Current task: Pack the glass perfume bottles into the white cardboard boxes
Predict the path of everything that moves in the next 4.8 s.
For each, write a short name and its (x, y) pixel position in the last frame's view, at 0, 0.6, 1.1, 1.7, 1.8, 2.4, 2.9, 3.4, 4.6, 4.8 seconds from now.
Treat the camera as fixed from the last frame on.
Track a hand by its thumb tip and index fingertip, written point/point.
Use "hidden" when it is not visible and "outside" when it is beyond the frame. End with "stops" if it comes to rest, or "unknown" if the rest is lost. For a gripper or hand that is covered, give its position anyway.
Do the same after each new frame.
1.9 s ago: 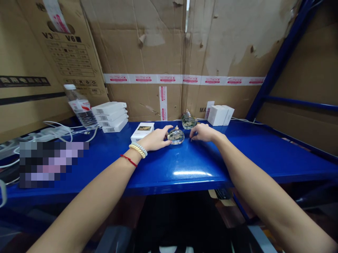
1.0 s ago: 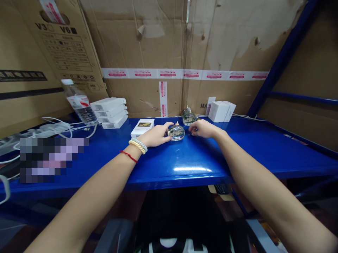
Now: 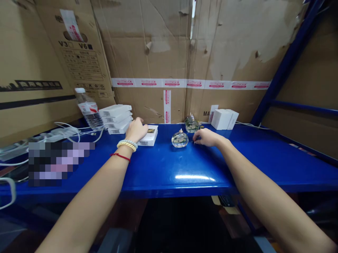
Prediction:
gold perfume cap: (195, 141) (195, 142) (191, 129) (194, 129) (194, 128) (193, 128) (193, 129) (190, 130) (188, 131) (187, 131)
left hand: (147, 125)/(144, 122) (155, 135)/(140, 128) (179, 141)/(176, 135) (179, 141)/(177, 137) stops
right hand: (196, 142)/(193, 142) (199, 143)/(191, 142) (191, 132)/(189, 128) (195, 128)/(191, 125) (195, 127)/(192, 125) (196, 129)/(193, 125) (196, 130)/(194, 127) (193, 132)/(190, 129) (186, 134)/(188, 129) (186, 134)/(187, 130)

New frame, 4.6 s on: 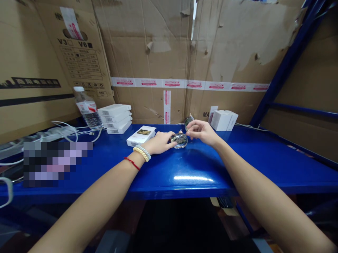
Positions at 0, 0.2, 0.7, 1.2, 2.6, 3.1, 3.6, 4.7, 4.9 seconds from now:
left hand: (177, 143)/(176, 138) (177, 143)/(176, 139) (180, 145)/(178, 141) (187, 149)/(179, 144) (179, 142)/(178, 138) (179, 142)/(179, 138) (176, 140)/(176, 138) (180, 142)/(181, 137) (181, 143)/(183, 139)
right hand: (186, 135)/(188, 129) (185, 135)/(187, 131) (185, 132)/(185, 128) (185, 133)/(186, 130) (185, 130)/(180, 130) (182, 134)/(182, 131) (180, 137)/(177, 129) (189, 128)/(187, 122) (185, 131)/(182, 125)

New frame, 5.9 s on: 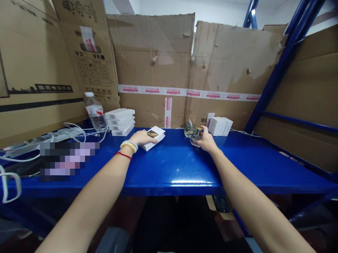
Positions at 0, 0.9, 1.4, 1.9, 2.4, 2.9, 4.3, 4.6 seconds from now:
round glass perfume bottle: (195, 139) (203, 140) (203, 140) (203, 140) (197, 141) (197, 140) (196, 134) (188, 135)
gold perfume cap: (199, 131) hidden hidden hidden (199, 132) (199, 132) (205, 126) (197, 127)
white perfume box with gold picture: (153, 138) (171, 142) (173, 138) (174, 139) (173, 139) (175, 139) (173, 147) (174, 154)
right hand: (193, 141)/(199, 128) (179, 139)/(181, 135) (180, 136)/(180, 137) (181, 140)/(180, 133) (196, 140)/(201, 136) (197, 141)/(198, 138) (197, 130)/(200, 133) (189, 130)/(191, 133)

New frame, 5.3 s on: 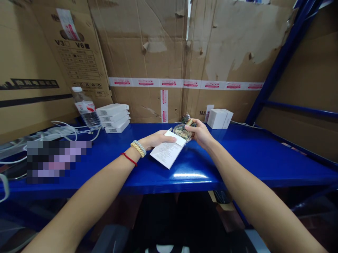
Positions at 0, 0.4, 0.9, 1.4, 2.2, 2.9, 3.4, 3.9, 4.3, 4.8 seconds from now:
round glass perfume bottle: (183, 134) (192, 131) (196, 134) (195, 136) (182, 132) hidden hidden hidden hidden hidden
gold perfume cap: (189, 123) (198, 122) (199, 125) (197, 127) (190, 122) (180, 129) hidden hidden hidden hidden
white perfume box with gold picture: (168, 150) (163, 130) (161, 129) (164, 132) (168, 150) (170, 146) (175, 137) stops
left hand: (179, 141)/(179, 139) (167, 128)/(159, 119) (165, 128)/(157, 120) (166, 129)/(161, 121) (178, 142)/(180, 138) (179, 139)/(176, 136) (178, 135)/(169, 125) (177, 138)/(170, 127) (172, 124)/(165, 127) (171, 127)/(164, 126)
right hand: (184, 127)/(188, 121) (193, 128)/(196, 117) (191, 131)/(199, 126) (197, 135)/(195, 129) (181, 128)/(188, 125) (176, 132)/(176, 127) (186, 122)/(188, 123) (185, 125)/(184, 122) (189, 124)/(185, 125) (182, 126)/(182, 127)

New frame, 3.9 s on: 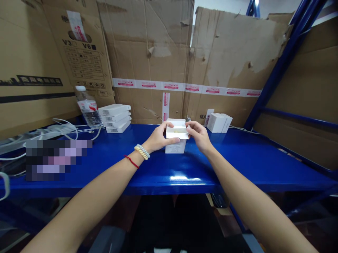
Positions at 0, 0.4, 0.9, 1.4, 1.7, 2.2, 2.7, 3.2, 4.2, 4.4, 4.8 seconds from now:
white perfume box with gold picture: (176, 138) (175, 138) (177, 137) (176, 138) (175, 138) (175, 141) (176, 142) (175, 142) (209, 126) (209, 126) (208, 123)
left hand: (179, 140)/(172, 129) (174, 127)/(166, 129) (173, 129)/(166, 128) (172, 129)/(168, 125) (172, 130)/(172, 122) (170, 130)/(174, 129) (172, 132)/(175, 129) (171, 139)/(174, 132) (168, 146)/(170, 137) (168, 146)/(171, 139) (170, 147)/(171, 143)
right hand: (187, 128)/(186, 125) (191, 127)/(187, 128) (184, 129)/(183, 129) (182, 132)/(182, 131) (182, 131)/(181, 132) (184, 131)/(182, 131) (184, 131)/(182, 128) (180, 151)/(177, 132) (207, 137)/(214, 121) (207, 135)/(214, 119) (208, 131)/(213, 118)

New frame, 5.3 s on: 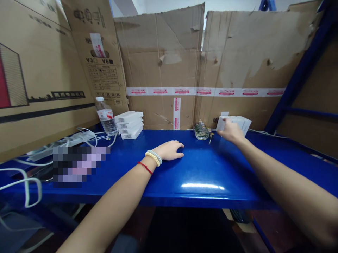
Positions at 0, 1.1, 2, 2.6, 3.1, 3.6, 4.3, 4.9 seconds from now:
white perfume box with red picture: (128, 117) (145, 110) (193, 134) (193, 139) (191, 140) (173, 129) (177, 139) (178, 139)
left hand: (184, 155)/(184, 148) (147, 117)/(124, 102) (188, 144)/(187, 121) (191, 152)/(192, 137) (183, 144)/(186, 145) (173, 137)/(173, 131) (176, 143)/(175, 144) (178, 145)/(178, 140)
right hand: (218, 131)/(223, 120) (197, 139)/(197, 141) (198, 129)/(195, 137) (195, 137)/(198, 141) (193, 137)/(194, 140) (214, 132)/(213, 129) (204, 136)/(207, 130) (204, 140)/(204, 134)

